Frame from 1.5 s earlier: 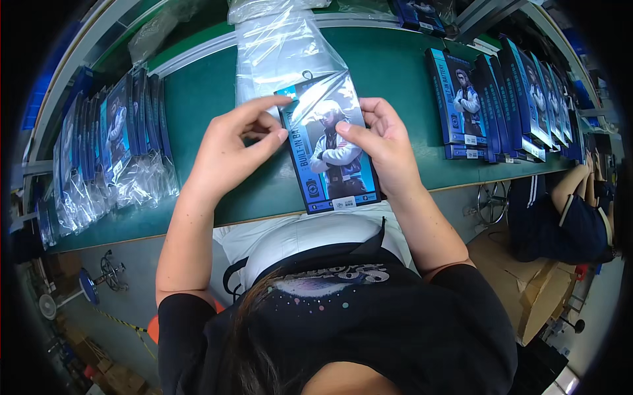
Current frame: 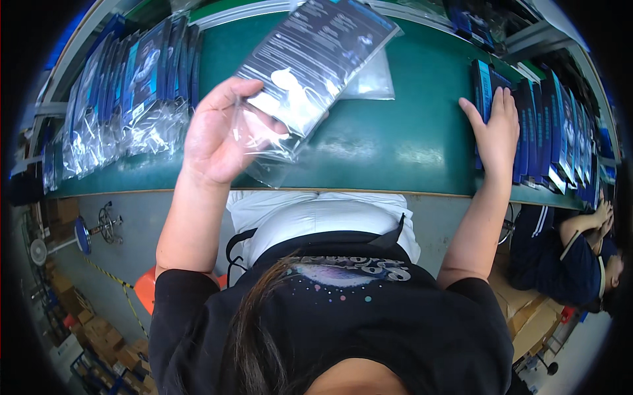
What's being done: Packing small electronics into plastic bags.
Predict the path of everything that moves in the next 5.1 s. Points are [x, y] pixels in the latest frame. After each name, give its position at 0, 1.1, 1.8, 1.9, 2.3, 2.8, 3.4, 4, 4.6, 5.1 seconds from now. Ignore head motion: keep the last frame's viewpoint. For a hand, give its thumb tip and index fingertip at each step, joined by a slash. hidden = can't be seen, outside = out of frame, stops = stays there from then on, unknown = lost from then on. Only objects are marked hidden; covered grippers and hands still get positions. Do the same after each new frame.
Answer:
blue battery box: [312, 67] [144, 64] [139, 66] [139, 66] [139, 66] [139, 66] [139, 66] [139, 66] [139, 66] hidden
blue battery box: [492, 104] [472, 99] [447, 124] [445, 123] [405, 163] [375, 159] [372, 144] [366, 132] [458, 134] [124, 59]
clear plastic bag: [302, 89] [141, 80] [140, 81] [140, 81] [140, 81] [140, 81] [140, 81] [140, 81] [140, 81] hidden
clear plastic bag: hidden [346, 49] [343, 51] [341, 50] [340, 44] [340, 44] [340, 41] [316, 50] [383, 135] [125, 74]
left hand: [251, 78]/[287, 74] [154, 61]/[136, 43] [327, 101]/[342, 85] [320, 107]/[336, 95] [308, 101]/[327, 93] [312, 88]/[322, 80] [308, 88]/[320, 78] [315, 66]/[322, 58] [325, 101]/[362, 130] [148, 81]/[125, 59]
right hand: [464, 101]/[500, 88] [449, 105]/[478, 80] [464, 104]/[418, 95] [460, 107]/[418, 97] [416, 135]/[392, 113] [379, 120]/[352, 93] [381, 118]/[385, 87] [361, 142]/[371, 131] [358, 177]/[341, 152] [340, 169]/[328, 128]

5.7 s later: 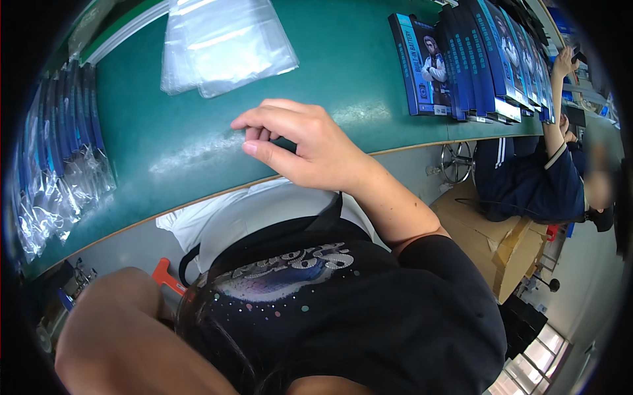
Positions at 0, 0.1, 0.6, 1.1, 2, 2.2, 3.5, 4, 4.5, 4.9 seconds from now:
blue battery box: [423, 65] [423, 65] [417, 54] [370, 68] [267, 150] [266, 133] outside hidden hidden hidden
clear plastic bag: [237, 41] [237, 41] [237, 41] [229, 40] [222, 30] [219, 28] [361, 48] hidden hidden hidden
right hand: [250, 145]/[239, 130] [252, 145]/[241, 129] [364, 75]/[409, 41] [367, 76]/[389, 37] [273, 120]/[261, 79] [271, 103]/[275, 57] [411, 61]/[421, 9] [212, 183]/[181, 115] unknown

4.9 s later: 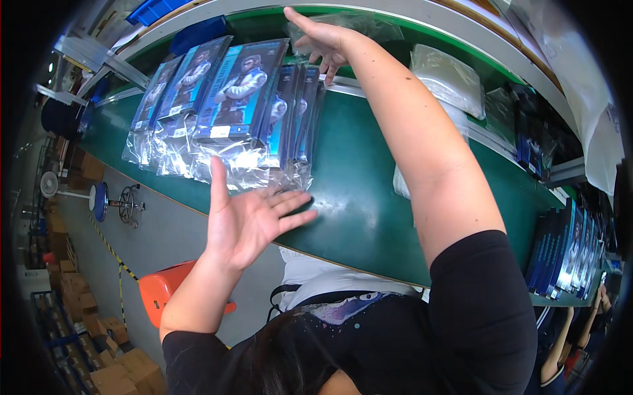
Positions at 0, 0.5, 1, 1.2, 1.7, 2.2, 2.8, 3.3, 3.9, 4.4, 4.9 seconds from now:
blue battery box: hidden hidden hidden hidden hidden hidden [568, 240] [576, 257] [491, 208] [460, 272] [433, 270]
clear plastic bag: hidden hidden hidden hidden hidden hidden [439, 160] [439, 160] [422, 158] [428, 164] [430, 157]
stack of bagged blue boxes: [228, 114] [228, 114] [227, 120] [222, 117] [232, 113] [208, 149] [196, 156] stops
left hand: [211, 160]/[286, 180] [196, 138]/[266, 158] [115, 142]/[131, 136] [133, 112]/[155, 107] [156, 90]/[180, 87] [135, 133]/[153, 129] [86, 129]/[87, 112] [416, 219]/[438, 212] [387, 198]/[403, 194] [407, 195]/[410, 190] [407, 191]/[407, 187]
right hand: [286, 10]/[301, 43] [303, 18]/[306, 48] [307, 88]/[315, 103] [302, 86]/[316, 105] [297, 71]/[314, 98] [256, 115]/[289, 135] [260, 140]/[267, 155] [569, 229]/[592, 226] [479, 211]/[510, 195] [484, 256]/[456, 233] [452, 248]/[441, 216]

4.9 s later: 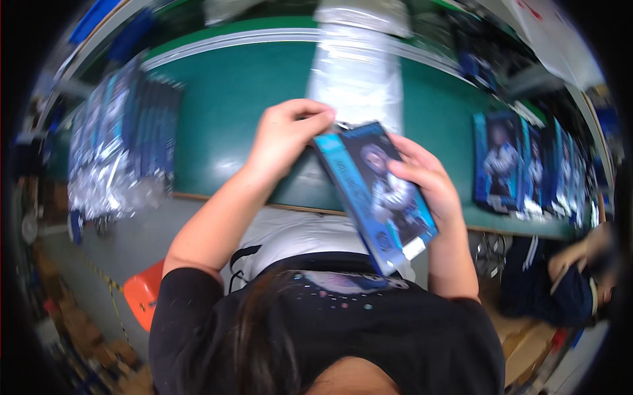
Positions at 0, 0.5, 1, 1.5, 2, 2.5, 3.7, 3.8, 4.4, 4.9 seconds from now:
blue battery box: [376, 196] [371, 180] [381, 163] [417, 87] [305, 86] [208, 110] stops
blue battery box: [498, 160] [498, 160] [498, 160] [498, 160] [498, 160] [475, 131] [376, 213] [374, 214] [373, 198] [375, 188]
clear plastic bag: [358, 84] [359, 78] [372, 95] [405, 99] [299, 98] [207, 123] stops
left hand: [330, 117]/[332, 115] [326, 115]/[336, 105] [340, 133]/[337, 109] [384, 144]/[395, 144] [274, 129]/[275, 111] [319, 149]/[336, 115] [322, 140]/[345, 128] [329, 135]/[344, 125] [330, 134]/[332, 128] [322, 120]/[322, 111]
right hand: [392, 165]/[376, 136] [391, 159]/[394, 125] [403, 153]/[409, 159] [400, 166]/[451, 103] [386, 172]/[418, 110] [479, 139]/[494, 128] [401, 188]/[367, 164] [401, 189]/[364, 164] [397, 178]/[378, 146] [392, 172]/[389, 134]

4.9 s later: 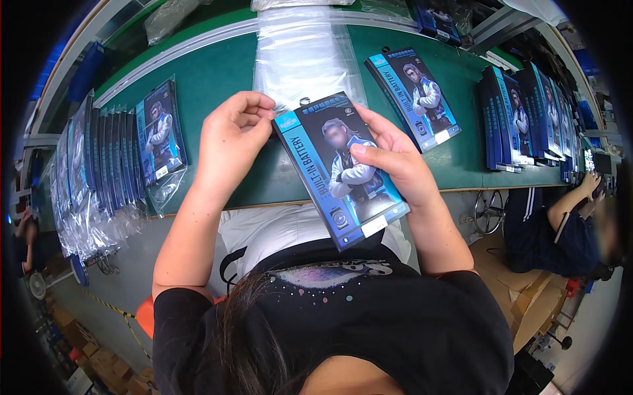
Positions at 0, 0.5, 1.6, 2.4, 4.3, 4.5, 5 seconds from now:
blue battery box: [341, 168] [329, 166] [410, 155] [151, 131] stops
blue battery box: [413, 99] [413, 99] [413, 99] [405, 88] [361, 176] [351, 192] [351, 186]
clear plastic bag: [307, 67] [306, 68] [402, 172] [153, 146] stops
clear plastic bag: hidden hidden [318, 71] [318, 71] [309, 70] [305, 75] [307, 79]
left hand: [269, 111]/[269, 102] [272, 123]/[271, 121] [311, 130]/[342, 122] [226, 128]/[223, 96] [286, 106]/[291, 99] [293, 108]/[294, 103] [277, 105]/[278, 100]
right hand: [353, 148]/[346, 107] [342, 155]/[356, 112] [387, 184]/[377, 157] [386, 110]/[429, 72] [365, 138]/[339, 115] [356, 152]/[324, 127] [354, 147]/[332, 118]

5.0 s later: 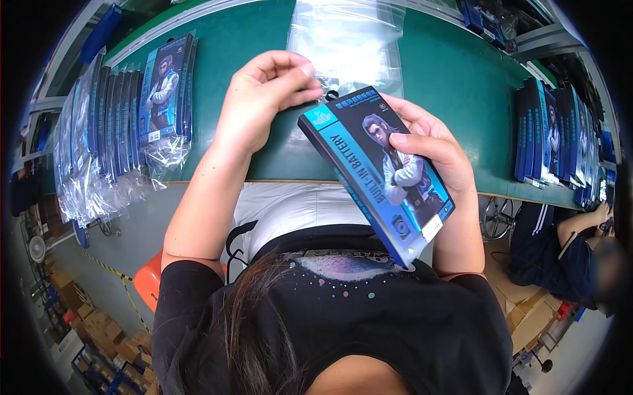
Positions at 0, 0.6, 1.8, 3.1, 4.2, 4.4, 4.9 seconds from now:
blue battery box: [381, 173] [375, 174] [360, 138] [167, 71] [163, 78] stops
blue battery box: [549, 133] [549, 133] [549, 133] [537, 120] [480, 53] [517, 93] [393, 174]
clear plastic bag: [348, 51] [361, 50] [353, 63] [164, 87] [164, 98] stops
clear plastic bag: hidden hidden hidden [337, 68] [346, 60] [347, 56] [346, 35]
stack of blue battery boxes: [529, 136] [529, 136] [529, 136] [525, 136] [505, 111] stops
left hand: [312, 74]/[313, 69] [306, 69]/[307, 67] [333, 86]/[341, 82] [185, 87]/[155, 68] [316, 114]/[313, 104] [324, 114]/[316, 108] [325, 97]/[320, 93]
right hand: [394, 133]/[370, 98] [379, 137]/[356, 97] [374, 129]/[378, 129] [552, 171]/[544, 166] [488, 88]/[511, 47] [531, 116]/[517, 51] [429, 149]/[393, 115]

